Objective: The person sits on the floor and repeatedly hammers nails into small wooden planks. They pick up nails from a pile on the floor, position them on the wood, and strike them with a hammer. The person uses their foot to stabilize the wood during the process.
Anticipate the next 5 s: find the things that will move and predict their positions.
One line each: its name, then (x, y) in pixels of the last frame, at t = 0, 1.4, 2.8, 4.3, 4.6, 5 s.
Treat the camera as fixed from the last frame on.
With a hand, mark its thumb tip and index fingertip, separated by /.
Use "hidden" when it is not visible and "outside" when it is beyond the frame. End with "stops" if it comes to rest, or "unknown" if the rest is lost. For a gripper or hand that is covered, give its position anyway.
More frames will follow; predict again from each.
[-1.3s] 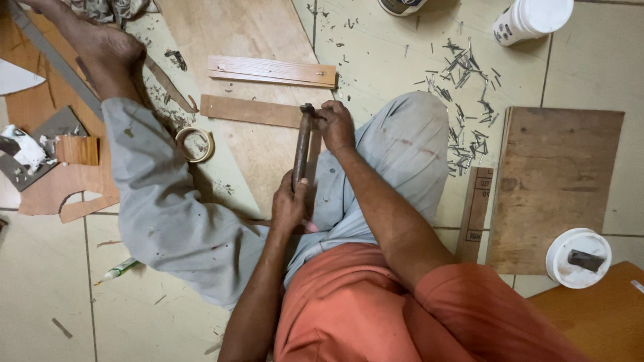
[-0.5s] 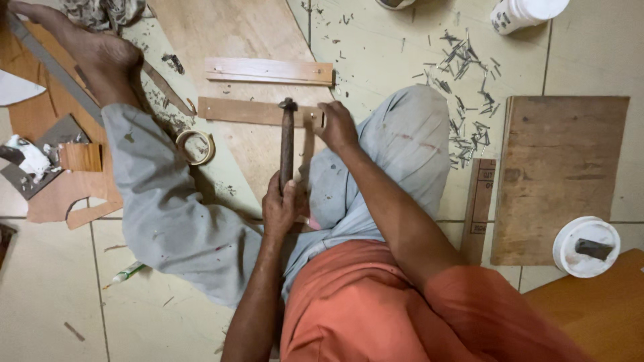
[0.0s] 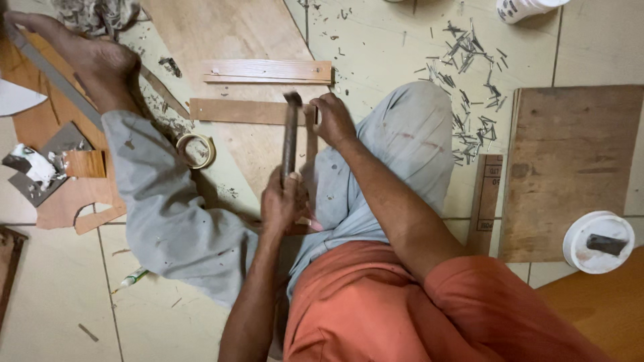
hammer with wooden handle: (290, 143) (284, 147) (281, 151) hidden (170, 93) (257, 92)
brown wooden strip with printed back: (255, 112) (255, 111) (295, 86) (304, 79) stops
left hand: (293, 174)/(289, 166) (285, 179)/(279, 176) (295, 194)/(296, 192) (315, 155)/(313, 155) (290, 157)/(297, 160) (293, 146)/(292, 148)
right hand: (313, 127)/(313, 103) (309, 130)/(311, 107) (333, 72)/(327, 56) (356, 25)/(349, 16) (360, 20)/(353, 13) (359, 19)/(353, 13)

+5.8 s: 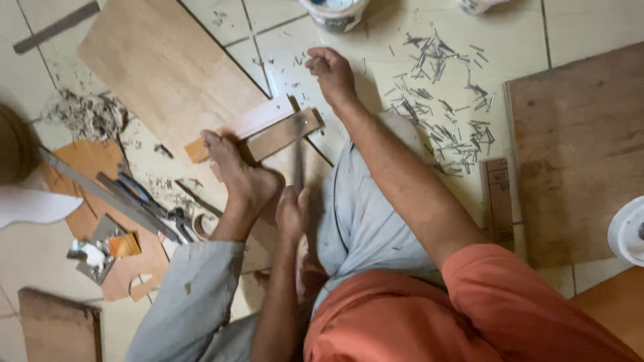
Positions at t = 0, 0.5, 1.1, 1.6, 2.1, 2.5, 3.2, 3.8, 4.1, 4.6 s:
hammer with wooden handle: (299, 163) (284, 203) (259, 212) (263, 210) (265, 203) (279, 161) (268, 171) (263, 176) (118, 333) (134, 248)
brown wooden strip with printed back: (270, 142) (257, 144) (247, 165) (259, 162) (255, 167) stops
left hand: (305, 191)/(298, 191) (297, 237)/(299, 240) (282, 253)/(290, 254) (283, 249)/(291, 254) (284, 242)/(289, 247) (286, 209)/(267, 194) (288, 216)/(281, 215) (283, 206)/(284, 205) (244, 259)/(256, 248) (251, 249)/(263, 233)
right hand: (314, 53)/(308, 49) (301, 116)/(296, 98) (294, 125)/(289, 118) (305, 126)/(295, 112) (298, 131)/(291, 123) (296, 90)/(291, 87) (301, 67)/(294, 60) (298, 71)/(291, 66) stops

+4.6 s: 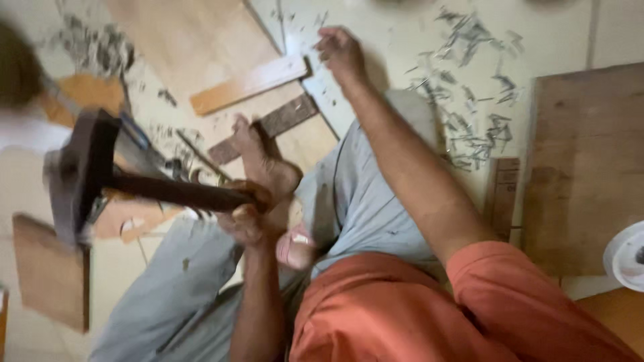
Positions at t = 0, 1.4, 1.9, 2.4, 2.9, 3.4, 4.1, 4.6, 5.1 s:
hammer with wooden handle: (141, 187) (291, 140) (291, 148) (277, 130) (267, 125) (275, 137) (295, 136) (292, 134) (295, 131)
left hand: (254, 206)/(266, 194) (298, 172)/(295, 173) (304, 177)/(309, 188) (290, 174)/(297, 177) (292, 171)/(292, 170) (298, 167)/(291, 164) (303, 167)/(300, 170) (301, 165)/(299, 167) (305, 165)/(301, 165)
right hand: (321, 38)/(316, 32) (311, 56)/(309, 46) (297, 101)/(300, 66) (301, 81)/(310, 61) (313, 64)/(316, 49) (309, 61)/(312, 46) (310, 62)/(314, 46) (310, 65)/(313, 50) (310, 60)/(312, 45)

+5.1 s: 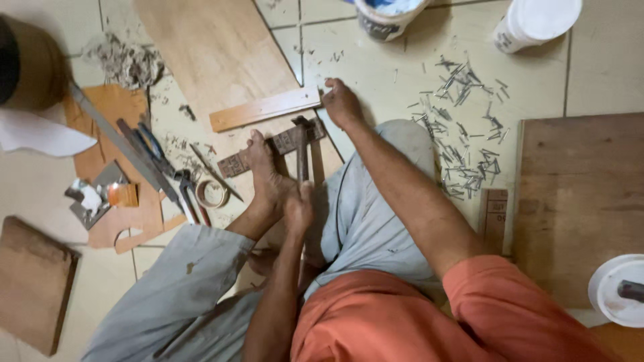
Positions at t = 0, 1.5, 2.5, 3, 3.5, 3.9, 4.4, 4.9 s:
hammer with wooden handle: (302, 153) (304, 200) stops
left hand: (309, 185)/(303, 186) (305, 228)/(307, 243) (305, 233)/(309, 243) stops
right hand: (323, 90)/(326, 78) (424, 167)/(426, 165) (486, 151)/(488, 146) (482, 161)/(486, 152) (473, 157)/(476, 152) (449, 151)/(457, 145) (458, 144)/(459, 139) (447, 139)/(450, 138)

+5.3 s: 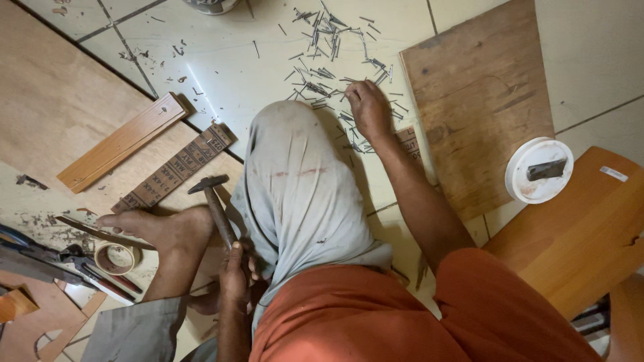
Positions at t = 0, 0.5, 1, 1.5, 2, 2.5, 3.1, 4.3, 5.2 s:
hammer with wooden handle: (219, 212) (218, 214) (218, 214) (217, 214) (218, 214) (220, 213) (231, 223) (231, 223) (216, 232)
left hand: (237, 245)/(248, 249) (236, 245)/(248, 249) (236, 245)/(247, 251) (237, 246)/(249, 250) (236, 246)/(249, 250) (242, 235)/(253, 237) (206, 199)/(197, 196) (210, 209)/(198, 202) (242, 259)/(226, 244)
right hand: (346, 94)/(349, 93) (331, 97)/(331, 91) (328, 108)/(322, 100) (325, 105)/(322, 96) (320, 103)/(320, 103) (318, 102)/(325, 94) (353, 86)/(355, 86) (208, 152)/(200, 142) (186, 162)/(179, 157)

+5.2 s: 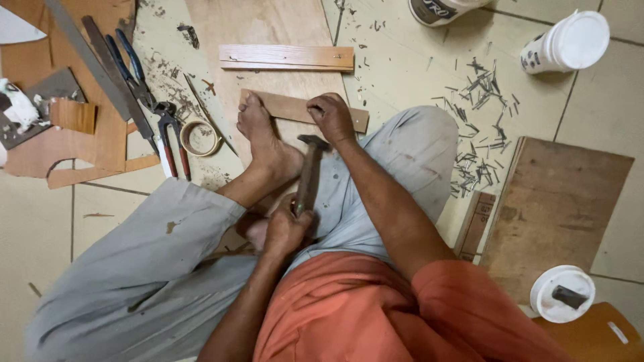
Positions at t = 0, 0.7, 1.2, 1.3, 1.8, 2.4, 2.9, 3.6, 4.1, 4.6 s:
hammer with wooden handle: (309, 176) (293, 140) (297, 138) (296, 138) (297, 139) (299, 132) (297, 128) (300, 136) (300, 140) (289, 128)
left hand: (308, 212)/(298, 192) (298, 180)/(286, 164) (300, 175)/(286, 158) (300, 173)/(286, 157) (301, 173)/(291, 159) (298, 178)/(292, 165) (294, 176)/(289, 161) (296, 174)/(285, 156) (297, 172)/(288, 164) (293, 167)/(287, 159)
right hand: (309, 110)/(309, 103) (311, 111)/(310, 90) (312, 113)/(310, 91) (312, 112)/(310, 89) (326, 128)/(329, 103) (331, 123)/(328, 105) (327, 129)/(329, 105) stops

